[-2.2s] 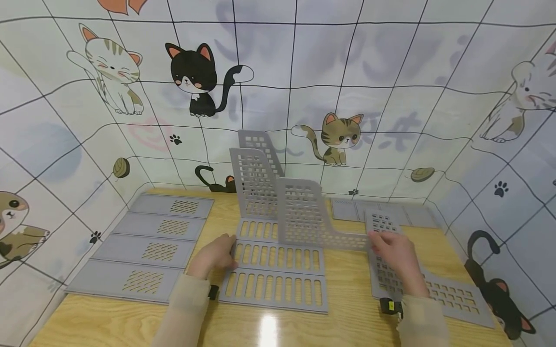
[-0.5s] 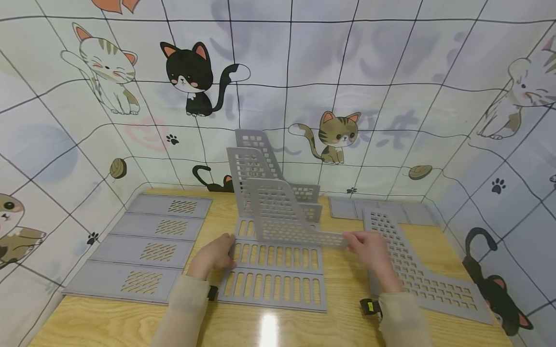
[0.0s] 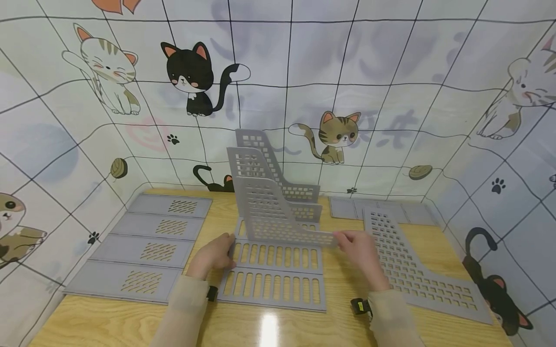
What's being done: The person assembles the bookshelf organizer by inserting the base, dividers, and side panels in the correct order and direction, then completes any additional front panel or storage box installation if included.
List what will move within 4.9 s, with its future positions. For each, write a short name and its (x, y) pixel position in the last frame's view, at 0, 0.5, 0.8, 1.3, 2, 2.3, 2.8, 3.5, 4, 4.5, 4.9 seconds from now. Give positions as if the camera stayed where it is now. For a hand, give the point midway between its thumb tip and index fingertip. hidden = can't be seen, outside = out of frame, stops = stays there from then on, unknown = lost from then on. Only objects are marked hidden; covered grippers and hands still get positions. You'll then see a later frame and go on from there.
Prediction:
gray L-shaped lattice divider: (271, 215) (263, 215) (260, 215) (258, 214) (256, 215) (259, 212) (259, 212) (261, 205) (261, 205) (258, 200) (258, 200)
gray L-shaped lattice divider: (401, 270) (401, 270) (401, 270) (401, 270) (401, 270) (401, 270) (400, 264) (399, 259) (372, 238) (362, 238) (339, 237)
left hand: (237, 251) (237, 251) (237, 251) (236, 250) (235, 245) (237, 255) (242, 263) (242, 256) (243, 265) (241, 261) (236, 259)
right hand: (339, 237) (331, 238) (327, 240) (322, 237) (319, 233) (332, 233) unknown

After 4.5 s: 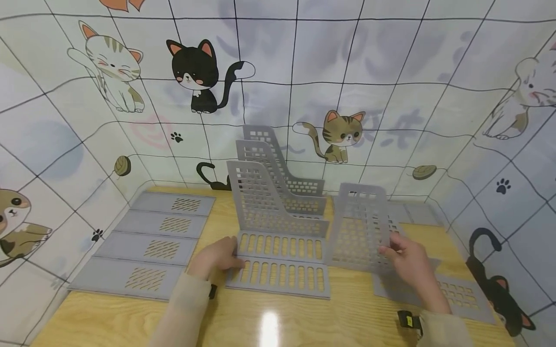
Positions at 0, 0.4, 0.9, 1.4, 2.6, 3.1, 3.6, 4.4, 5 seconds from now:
gray L-shaped lattice divider: (367, 237) (344, 237) (330, 236) (324, 235) (260, 235) (256, 236) (256, 230) stops
gray L-shaped lattice divider: (397, 284) (397, 284) (397, 284) (397, 284) (397, 284) (397, 284) (400, 264) (387, 259) (375, 255)
right hand: (383, 245) (367, 254) (380, 247) (390, 250) (332, 254) (333, 253) (408, 265) unknown

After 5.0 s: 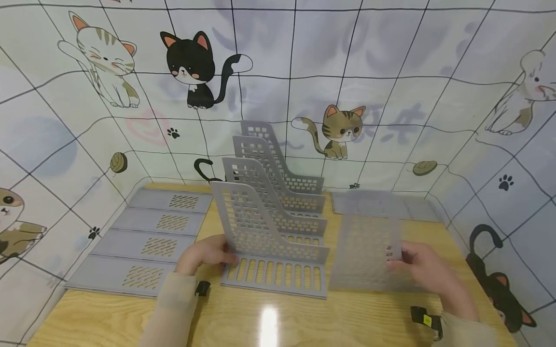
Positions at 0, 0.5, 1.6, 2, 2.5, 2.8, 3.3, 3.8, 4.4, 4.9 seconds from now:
gray L-shaped lattice divider: (375, 254) (363, 257) (350, 268) (315, 269) (318, 271) (317, 266) (315, 266) (298, 265) (260, 263) (257, 264)
left hand: (243, 253) (242, 254) (232, 263) (233, 262) (234, 263) (234, 264) (234, 265) (237, 265) (244, 264) (244, 265)
right hand: (386, 257) (377, 268) (363, 282) (331, 276) (382, 291) (394, 293) (392, 294) (376, 295) (345, 292) (343, 292)

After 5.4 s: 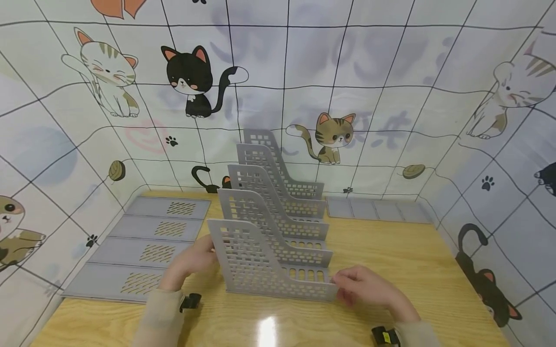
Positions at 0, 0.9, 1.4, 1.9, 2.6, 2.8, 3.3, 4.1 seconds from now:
gray slotted organizer base with dividers: (283, 239) (283, 240) (285, 236) (319, 234) (370, 240) (372, 241) (372, 249) hidden
gray L-shaped lattice divider: (267, 197) (265, 199) (255, 199) (287, 215) (332, 222) (332, 226) (329, 239) hidden
gray L-shaped lattice divider: (259, 221) (258, 224) (244, 228) (294, 243) (333, 254) (331, 257) (332, 273) hidden
gray L-shaped lattice divider: (255, 265) (257, 264) (245, 263) (274, 290) (324, 293) (326, 298) (327, 316) hidden
large gray grooved panel with vents: (143, 245) (143, 245) (143, 245) (143, 245) (143, 245) (145, 244) (146, 246) (167, 249)
left hand: (238, 245) (235, 224) unknown
right hand: (338, 286) (334, 264) (326, 247) (364, 231) (408, 230) (409, 230) (401, 237) unknown

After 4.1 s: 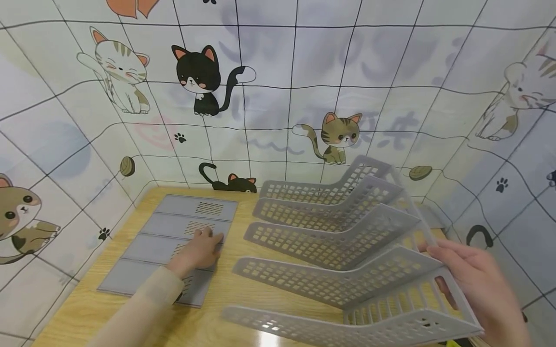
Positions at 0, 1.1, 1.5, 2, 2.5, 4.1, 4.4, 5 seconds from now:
gray slotted organizer base with dividers: hidden (384, 236) (407, 252) (417, 259) (416, 240) hidden (408, 223) (408, 216)
gray L-shaped lattice divider: hidden (336, 222) (359, 238) (366, 247) (368, 239) hidden (362, 226) (366, 221)
gray L-shaped lattice divider: hidden (336, 257) (360, 274) (370, 284) (373, 273) hidden (369, 254) (370, 247)
gray L-shaped lattice divider: hidden (340, 299) (363, 320) (374, 333) (383, 317) hidden (385, 289) (387, 283)
large gray grooved panel with vents: (173, 244) (173, 243) (181, 246) (210, 249) (225, 253) (229, 251) (231, 247) (239, 230)
left hand: (224, 245) (224, 245) (232, 249) (261, 253) (275, 253) (249, 271) (250, 268) (258, 249)

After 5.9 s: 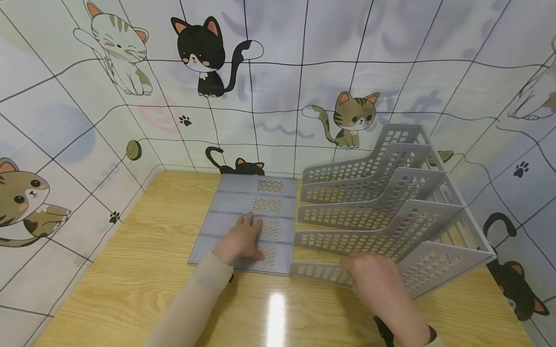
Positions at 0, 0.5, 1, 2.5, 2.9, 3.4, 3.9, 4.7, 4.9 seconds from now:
right hand: (367, 275) (364, 276) (342, 263) (343, 237) (341, 233) (338, 232) (339, 235) (337, 267) (337, 269)

